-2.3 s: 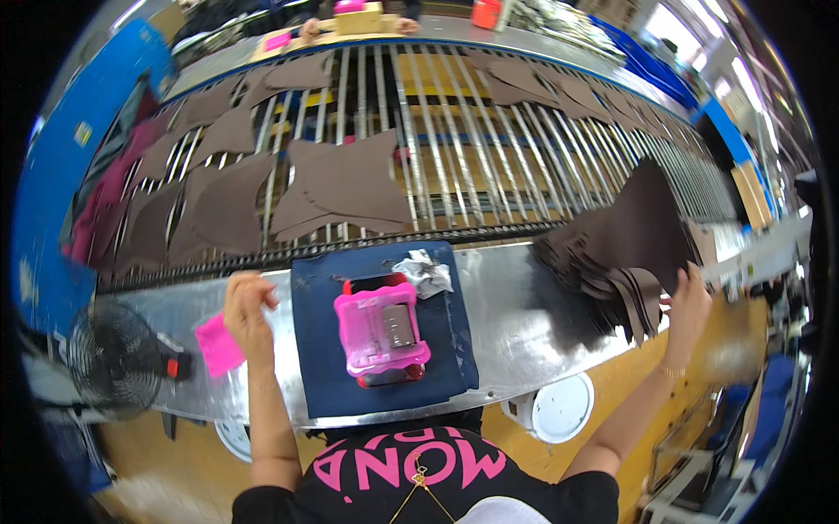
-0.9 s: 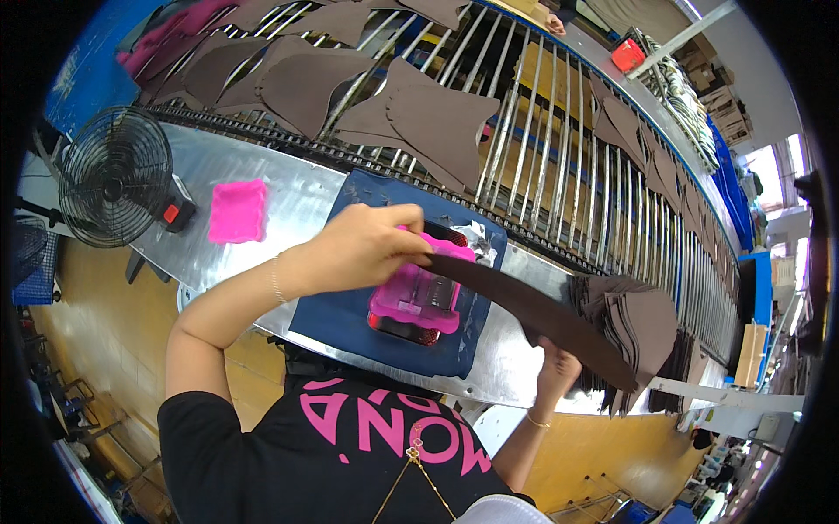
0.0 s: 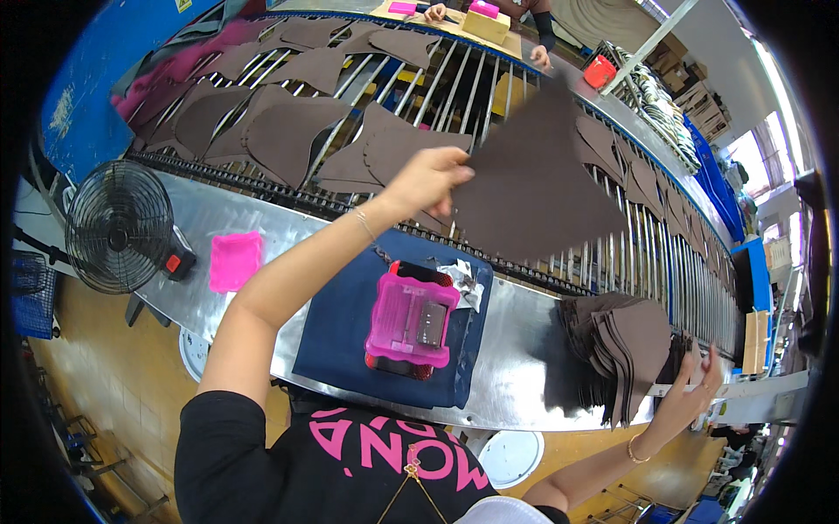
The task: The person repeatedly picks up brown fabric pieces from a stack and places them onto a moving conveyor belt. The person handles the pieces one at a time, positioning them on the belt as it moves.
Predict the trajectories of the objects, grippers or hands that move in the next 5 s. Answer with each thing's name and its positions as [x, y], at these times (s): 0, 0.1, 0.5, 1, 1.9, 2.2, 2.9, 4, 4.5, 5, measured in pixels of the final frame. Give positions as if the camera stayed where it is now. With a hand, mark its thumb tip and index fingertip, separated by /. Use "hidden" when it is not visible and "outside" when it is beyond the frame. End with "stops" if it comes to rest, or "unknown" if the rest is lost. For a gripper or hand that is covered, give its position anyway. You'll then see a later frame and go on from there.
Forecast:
brown fabric piece: [535, 183] [485, 133] [412, 137] [406, 143] [396, 141] stops
brown fabric piece: [641, 338] [641, 338] [641, 338] [646, 342] [448, 198] [448, 282] [614, 273] [488, 204] stops
brown fabric piece: hidden hidden hidden hidden [638, 339] [638, 339] [638, 339] [638, 339] [637, 342] [678, 304]
left hand: [471, 172]/[470, 165] [429, 144]/[423, 135] [377, 145]/[380, 145] [373, 139]/[351, 136] [255, 213]/[258, 207] [316, 275]/[309, 269] [468, 251]/[484, 207] [313, 229]/[310, 187] [336, 230]/[321, 182] [368, 247]/[358, 187]
right hand: [691, 356]/[714, 346] [673, 380]/[694, 380] [641, 392]/[643, 401] [651, 390]/[659, 398] [448, 311]/[454, 301] [498, 331]/[492, 322] [632, 321]/[638, 308] [654, 349]/[668, 350] [637, 393]/[642, 403] [690, 385]/[695, 381]

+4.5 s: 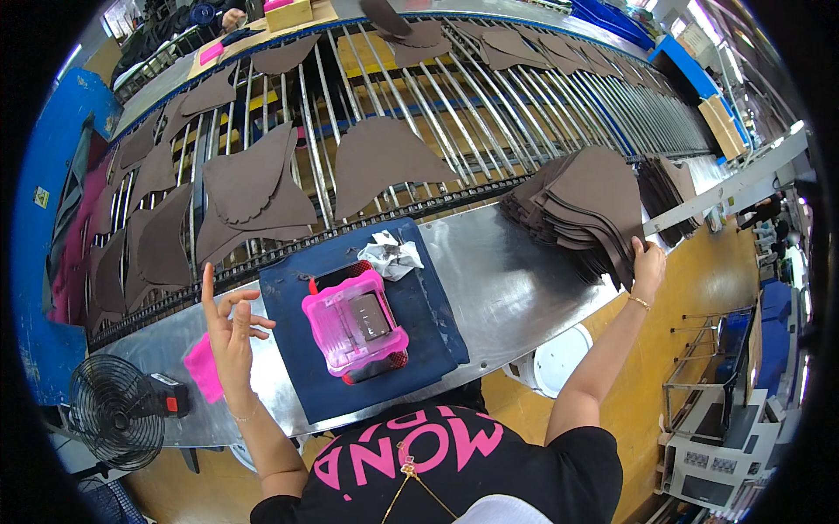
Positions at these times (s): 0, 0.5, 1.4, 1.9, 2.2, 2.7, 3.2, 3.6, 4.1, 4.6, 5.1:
brown fabric piece: [600, 194] [602, 138] [295, 217] [497, 265] [574, 269] [416, 100] [342, 161] [326, 170] stops
brown fabric piece: hidden [589, 194] [589, 194] [589, 194] [589, 194] [589, 194] [589, 194] [589, 194] [602, 192] [467, 117] [297, 215]
left hand: [240, 298]/[209, 267] [266, 295]/[230, 251] [194, 357]/[195, 354] [340, 317]/[341, 307] [427, 273]/[422, 268] [220, 157]/[198, 136] [209, 286]/[193, 272] [238, 264]/[221, 243] [240, 275]/[224, 250] [315, 263]/[273, 193] [170, 336]/[169, 332]
right hand: [636, 238]/[648, 244] [679, 209]/[682, 202] [387, 291]/[386, 282] [522, 287]/[525, 278] [615, 296]/[622, 285] [474, 137]/[488, 121] [387, 154]/[402, 156] [639, 205]/[657, 207] [637, 224]/[655, 221] [607, 213]/[615, 191] [371, 302]/[369, 292]

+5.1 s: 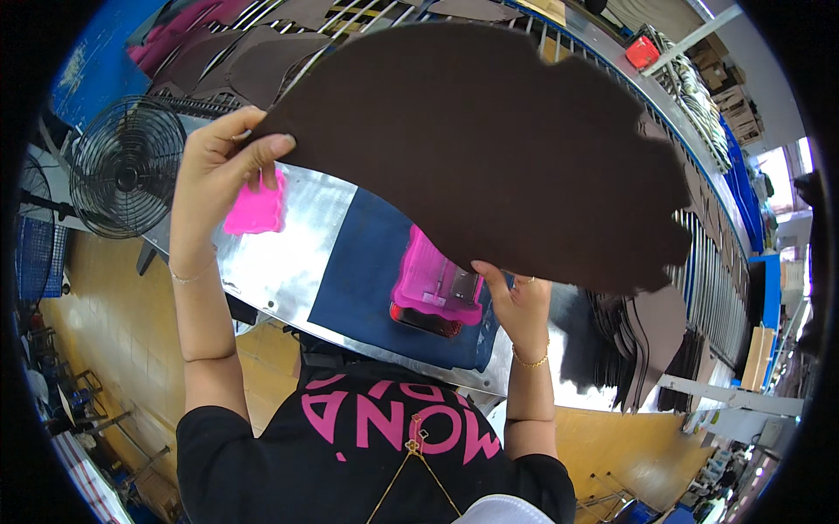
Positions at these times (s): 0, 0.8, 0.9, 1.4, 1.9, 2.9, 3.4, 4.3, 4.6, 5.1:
brown fabric piece: [492, 151] [605, 357] [665, 340] [585, 135] [492, 106] [519, 116] stops
brown fabric piece: [659, 327] [659, 327] [659, 327] [659, 327] [659, 327] [659, 327] [655, 323] [702, 316] [668, 184] [486, 107]
left hand: [282, 140]/[281, 136] [512, 291]/[509, 283] [582, 243]/[578, 240] [633, 53]/[648, 13] [289, 168]/[279, 128] [385, 183]/[397, 159] [404, 195]/[417, 176] [449, 199]/[466, 177] [495, 164]/[497, 124] [293, 125]/[298, 111]
right hand: [476, 266]/[482, 257] [615, 392]/[615, 384] [645, 393]/[652, 389] [582, 194]/[578, 195] [502, 132]/[500, 134] [653, 371]/[663, 381] [652, 365]/[657, 372] [703, 330]/[716, 323] [693, 285]/[734, 264] [491, 265]/[500, 252]

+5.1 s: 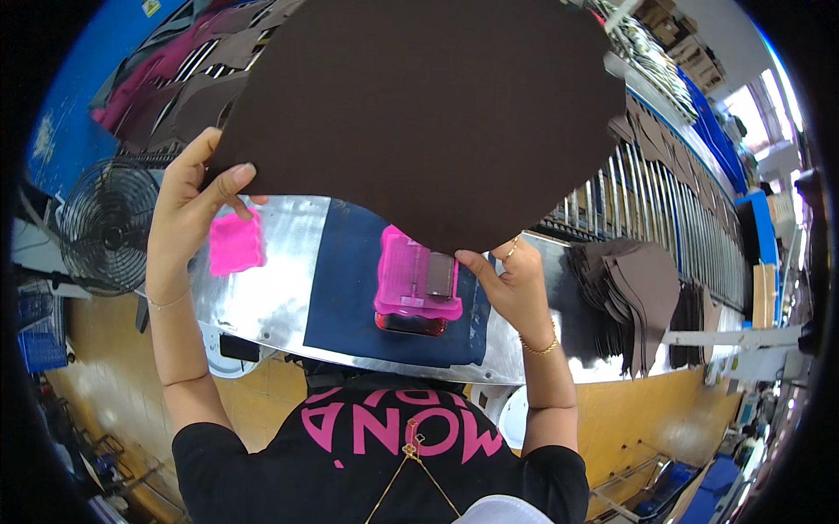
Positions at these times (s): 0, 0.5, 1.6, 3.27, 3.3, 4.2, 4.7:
brown fabric piece: [426, 111] [461, 220] [463, 99] [388, 108] stops
brown fabric piece: [648, 286] [648, 286] [648, 286] [448, 206] [457, 225] [395, 21] [304, 24]
left hand: [250, 165]/[253, 151] [319, 240]/[314, 234] [417, 101]/[411, 95] [303, 234]/[300, 235] [317, 239]/[314, 239] [291, 197]/[271, 164] [297, 211]/[282, 188]
right hand: [461, 259]/[467, 245] [506, 286]/[504, 280] [658, 335]/[667, 345] [494, 280]/[498, 273] [503, 283]/[506, 277] [484, 58]/[486, 52] [339, 38]/[342, 35]

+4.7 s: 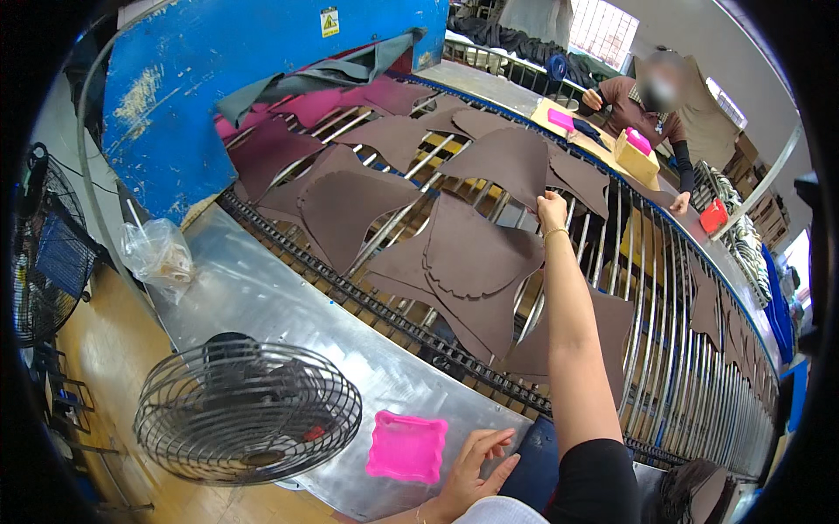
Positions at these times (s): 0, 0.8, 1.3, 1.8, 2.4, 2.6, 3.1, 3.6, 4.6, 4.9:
brown fabric piece: [505, 160] [526, 203] stops
brown fabric piece: [707, 507] [707, 507] [707, 507] [704, 499] [751, 457] [696, 404] [622, 456] [685, 505] [623, 367] [623, 367]
left hand: [517, 457]/[509, 429] [502, 438]/[499, 414] [513, 438]/[510, 410] [563, 457]/[566, 427] [646, 489]/[666, 454] [621, 483]/[622, 468] [556, 509]/[549, 507] [632, 521]/[636, 509] [611, 453]/[622, 418] [618, 461]/[631, 426]
right hand: [538, 197]/[538, 193] [695, 360]/[697, 341] [690, 523]/outside [689, 523]/outside unknown

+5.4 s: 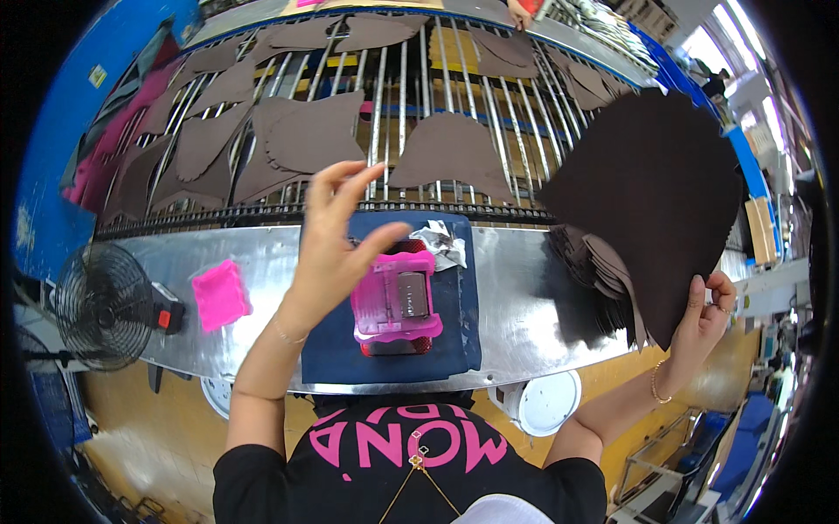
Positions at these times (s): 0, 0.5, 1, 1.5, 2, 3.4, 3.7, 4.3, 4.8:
brown fabric piece: [653, 196] [360, 141] [421, 255] [568, 313] [478, 110] [405, 139] stops
brown fabric piece: hidden [629, 254] [629, 254] [629, 254] [629, 254] [650, 231] [472, 129] [379, 242] [568, 301]
left hand: [402, 232]/[379, 166] [225, 235]/[228, 226] [288, 283]/[285, 283] [456, 288]/[448, 282] [285, 192]/[262, 149] [327, 227]/[310, 178] [345, 219]/[342, 190] [254, 276]/[255, 277] [431, 289]/[428, 282]
right hand: [696, 276]/[703, 271] [451, 257]/[455, 246] [484, 283]/[486, 286] [616, 332]/[616, 327] [510, 153]/[518, 145] [681, 278]/[692, 273] [574, 240]/[596, 230] [458, 281]/[458, 271] [628, 308]/[628, 307]

